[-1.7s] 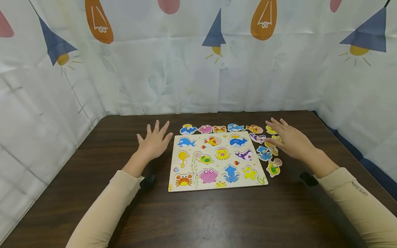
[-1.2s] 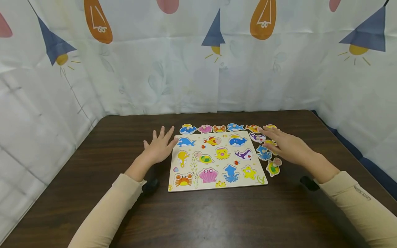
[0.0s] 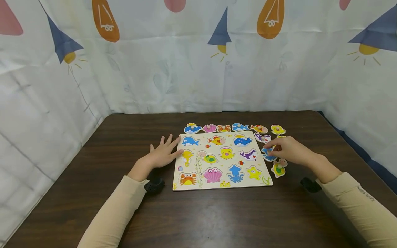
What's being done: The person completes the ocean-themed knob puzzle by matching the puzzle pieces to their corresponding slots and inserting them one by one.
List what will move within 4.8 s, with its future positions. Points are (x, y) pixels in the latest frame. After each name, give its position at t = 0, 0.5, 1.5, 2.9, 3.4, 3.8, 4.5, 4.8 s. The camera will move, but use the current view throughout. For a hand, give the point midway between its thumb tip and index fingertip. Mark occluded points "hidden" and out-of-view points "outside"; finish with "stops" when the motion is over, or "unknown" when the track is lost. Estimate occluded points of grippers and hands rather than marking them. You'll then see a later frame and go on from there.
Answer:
blue squid puzzle piece: (269, 154) (269, 154) (269, 153) (251, 157) (244, 163) (239, 169) (236, 173) (235, 174)
right hand: (263, 154) (261, 154) (263, 154) (248, 158) (238, 164) (236, 168) (230, 174) (229, 175)

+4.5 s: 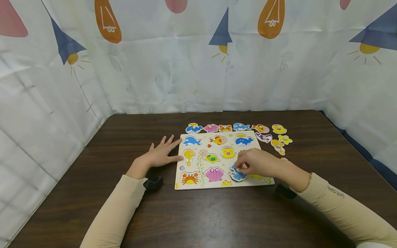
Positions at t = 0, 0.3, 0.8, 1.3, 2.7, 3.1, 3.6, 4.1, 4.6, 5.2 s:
right hand: (232, 173) (231, 175) (230, 175) (231, 175) (230, 174) (231, 172) (249, 151) (264, 143) (273, 146) (274, 148)

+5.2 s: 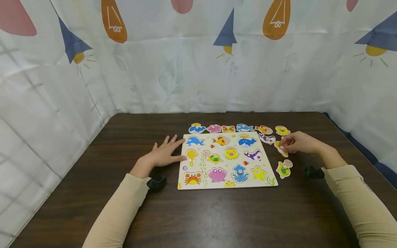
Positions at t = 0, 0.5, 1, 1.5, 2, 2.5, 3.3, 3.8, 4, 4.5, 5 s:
yellow seahorse puzzle piece: (282, 148) (282, 149) (281, 146) (274, 144) (262, 143) (245, 142) (215, 149) (200, 156) (194, 157) stops
right hand: (277, 150) (277, 150) (276, 147) (269, 145) (256, 145) (240, 144) (207, 152) (192, 157) (187, 158) (184, 159) (183, 160)

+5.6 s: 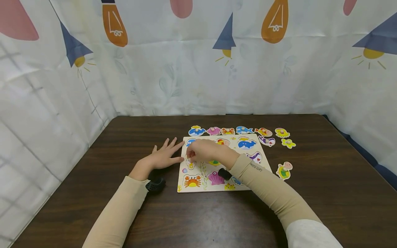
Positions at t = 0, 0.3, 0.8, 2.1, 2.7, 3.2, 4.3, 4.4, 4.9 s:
green turtle puzzle piece: (284, 171) (284, 171) (284, 171) (284, 171) (284, 171) (284, 171) (284, 171) (284, 169) (282, 161)
right hand: (182, 163) (182, 162) (182, 162) (227, 150) (258, 158) (275, 169) (279, 171) (279, 170) (276, 163)

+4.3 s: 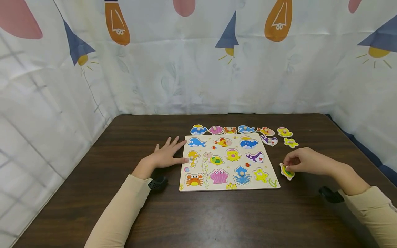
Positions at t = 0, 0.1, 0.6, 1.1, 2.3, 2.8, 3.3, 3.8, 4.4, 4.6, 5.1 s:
green turtle puzzle piece: (287, 170) (287, 169) (284, 161) (276, 152) (236, 147) (221, 152) (215, 158) stops
right hand: (282, 171) (281, 170) (278, 163) (271, 154) (230, 150) (215, 156) (210, 160) (208, 162) (206, 162) (206, 161) (209, 155)

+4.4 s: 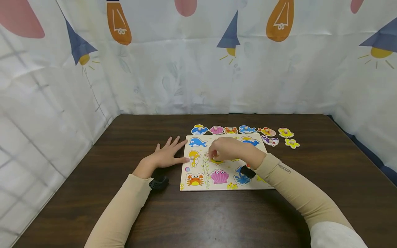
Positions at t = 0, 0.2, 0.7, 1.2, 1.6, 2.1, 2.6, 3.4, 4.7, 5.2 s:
right hand: (207, 161) (206, 161) (210, 155) (225, 136) (249, 128) (262, 135) (265, 142) (266, 144) (267, 142) (264, 145)

